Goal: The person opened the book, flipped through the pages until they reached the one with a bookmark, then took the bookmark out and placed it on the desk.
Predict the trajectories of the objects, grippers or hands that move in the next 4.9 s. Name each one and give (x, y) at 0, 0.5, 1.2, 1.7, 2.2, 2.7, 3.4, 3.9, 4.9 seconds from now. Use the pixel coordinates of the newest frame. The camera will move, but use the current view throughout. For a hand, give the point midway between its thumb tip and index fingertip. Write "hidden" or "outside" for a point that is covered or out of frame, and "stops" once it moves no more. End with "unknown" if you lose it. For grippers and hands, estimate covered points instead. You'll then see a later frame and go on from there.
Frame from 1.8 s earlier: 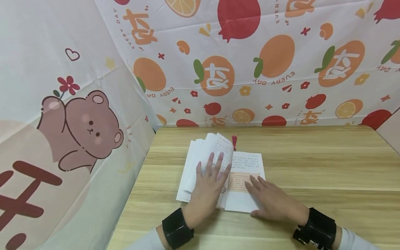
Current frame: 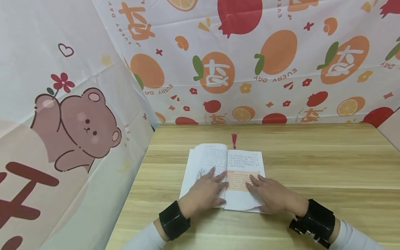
left hand: (217, 195) (222, 190) (207, 173) (216, 190) (214, 190) (214, 191) (214, 191) (216, 190) (222, 195)
right hand: (243, 198) (227, 174) (237, 202) (237, 202) (238, 202) (239, 202) (240, 200) (241, 197) (223, 183)

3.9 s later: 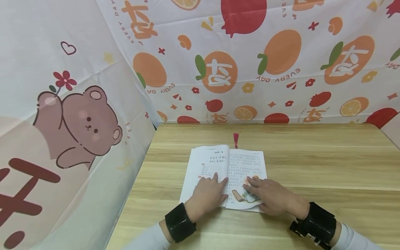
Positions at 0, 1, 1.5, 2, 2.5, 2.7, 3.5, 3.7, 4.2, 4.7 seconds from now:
left hand: (217, 189) (223, 194) (214, 178) (214, 193) (217, 190) (217, 190) (214, 193) stops
right hand: (243, 196) (224, 182) (237, 189) (238, 200) stops

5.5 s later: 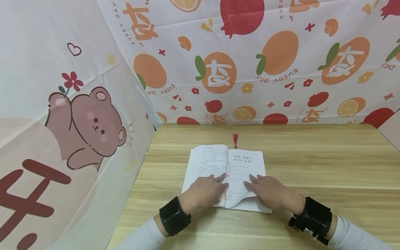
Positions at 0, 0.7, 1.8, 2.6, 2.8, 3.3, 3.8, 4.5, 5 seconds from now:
left hand: (215, 193) (218, 186) (216, 192) (216, 193) (216, 193) (216, 194) (225, 189) (215, 191) (213, 187)
right hand: (240, 190) (232, 175) (233, 198) (232, 198) (232, 198) (241, 197) (220, 180) (240, 189) (241, 195)

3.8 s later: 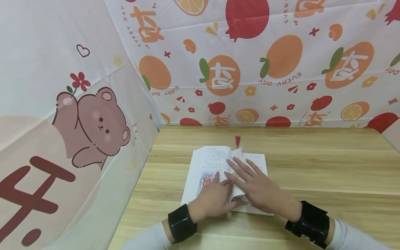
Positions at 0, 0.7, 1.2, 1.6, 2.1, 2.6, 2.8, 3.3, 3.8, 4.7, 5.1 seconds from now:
tan bookmark with red tassel: (238, 141) (238, 141) (238, 141) (238, 141) (238, 141) (238, 141) (238, 141) (238, 175) (238, 174) (262, 155) (288, 167)
left hand: (227, 190) (217, 192) (216, 188) (215, 188) (215, 186) (213, 188) (214, 189) (217, 194) (216, 197) stops
right hand: (223, 182) (242, 191) (243, 196) (243, 196) (243, 196) (243, 196) (245, 197) (235, 174) (232, 173) (257, 155) (282, 165)

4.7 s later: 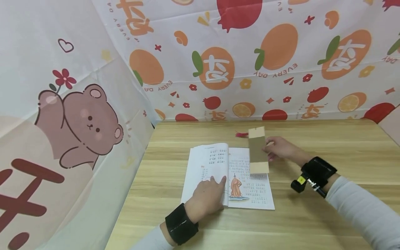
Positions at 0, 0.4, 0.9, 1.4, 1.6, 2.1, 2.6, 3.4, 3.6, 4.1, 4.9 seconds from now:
yellow-covered paperback book: (227, 177) (228, 177) (227, 177) (228, 177) (227, 178) (226, 178) (226, 177) (245, 175) (248, 175) (249, 178) (247, 178)
tan bookmark with red tassel: (258, 150) (284, 161) (290, 174) stops
left hand: (214, 193) (214, 193) (214, 193) (214, 194) (213, 194) (208, 193) (204, 193) (226, 190) (244, 196) (238, 197) (232, 202)
right hand: (253, 150) (279, 159) (285, 174) (285, 176) (284, 176) (265, 177) (251, 198) (253, 198) (253, 201) (261, 186) unknown

